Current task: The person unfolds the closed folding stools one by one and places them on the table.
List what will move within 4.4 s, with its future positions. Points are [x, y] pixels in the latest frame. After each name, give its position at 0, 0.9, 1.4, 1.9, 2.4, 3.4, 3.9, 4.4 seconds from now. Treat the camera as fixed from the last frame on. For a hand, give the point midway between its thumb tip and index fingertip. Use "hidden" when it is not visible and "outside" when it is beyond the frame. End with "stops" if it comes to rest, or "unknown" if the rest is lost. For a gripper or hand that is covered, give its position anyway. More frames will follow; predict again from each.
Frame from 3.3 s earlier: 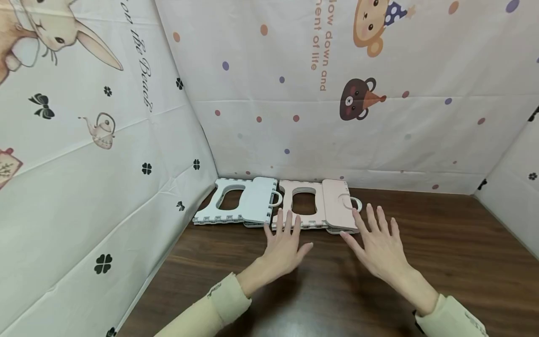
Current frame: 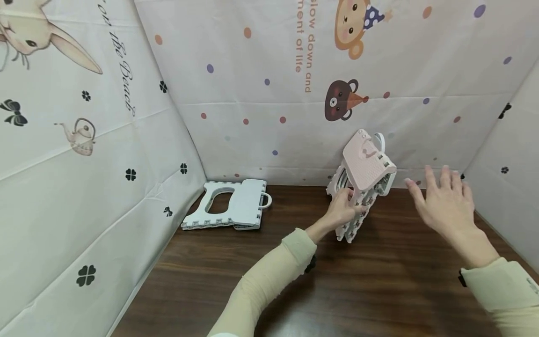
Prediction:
pink and pale blue folding stool: [360, 184] [385, 183] [393, 182] [393, 185] stops
left hand: [365, 204] [396, 204] [406, 205] [406, 209] [403, 212] [396, 208] [403, 210] [404, 212]
right hand: [425, 173] [448, 169] [454, 162] [436, 148] [414, 144] [419, 143] unknown

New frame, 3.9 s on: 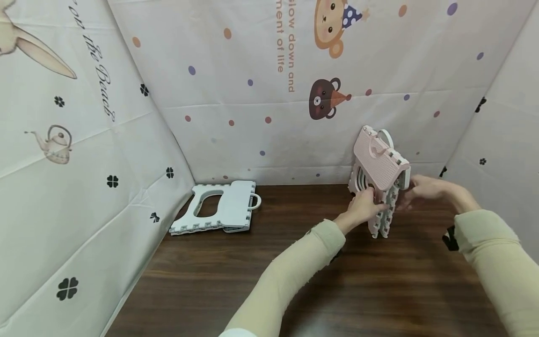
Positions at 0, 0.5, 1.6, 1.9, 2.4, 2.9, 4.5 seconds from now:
pink and pale blue folding stool: [378, 181] [381, 181] [385, 184] [387, 184] [391, 185] [392, 184] [396, 188]
left hand: [388, 205] [388, 207] [379, 207] [375, 207] [373, 204] [381, 159] [398, 168]

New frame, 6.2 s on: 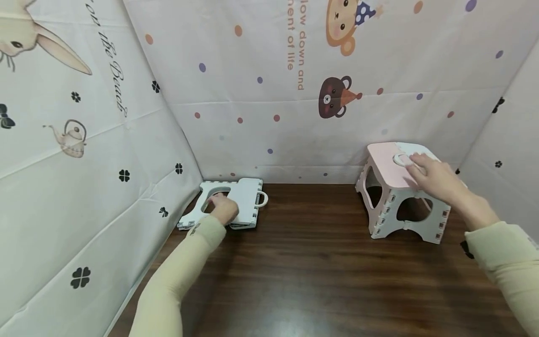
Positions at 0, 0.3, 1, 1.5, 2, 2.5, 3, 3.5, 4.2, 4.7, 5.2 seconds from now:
light blue folding stool: [226, 204] [226, 203] [225, 204] [224, 200] [225, 194] [228, 189] [237, 186] [242, 186] [253, 186] [262, 185] [271, 185]
left hand: [227, 211] [222, 221] [220, 225] [218, 222] [218, 217] [221, 213] [231, 211] [238, 210] [250, 208] [261, 208] [270, 208]
right hand: [414, 160] [396, 166] [361, 201] [364, 207] [364, 206] [364, 206] [366, 206] [367, 206] [366, 205] stops

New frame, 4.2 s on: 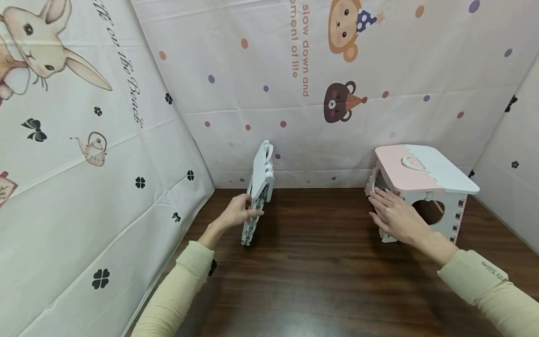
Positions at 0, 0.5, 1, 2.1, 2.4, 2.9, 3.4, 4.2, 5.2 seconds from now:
light blue folding stool: [260, 190] [270, 189] [278, 189] [300, 187] stops
left hand: [258, 212] [268, 211] [277, 211] [305, 209] [310, 206] [309, 209] [303, 212] [301, 209] [306, 209]
right hand: [374, 207] [371, 205] [371, 205] [361, 201] [357, 202] [349, 201] [344, 202] [318, 206] [321, 183]

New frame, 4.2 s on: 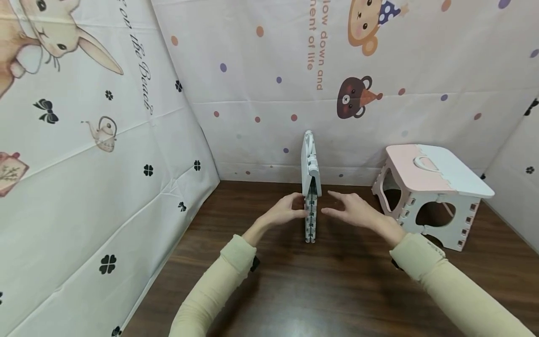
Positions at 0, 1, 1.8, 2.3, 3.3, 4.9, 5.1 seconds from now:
left hand: [310, 205] [315, 206] [301, 215] [298, 216] [309, 209] [299, 211] [297, 211]
right hand: [327, 203] [332, 180] [313, 145] [313, 145] unknown

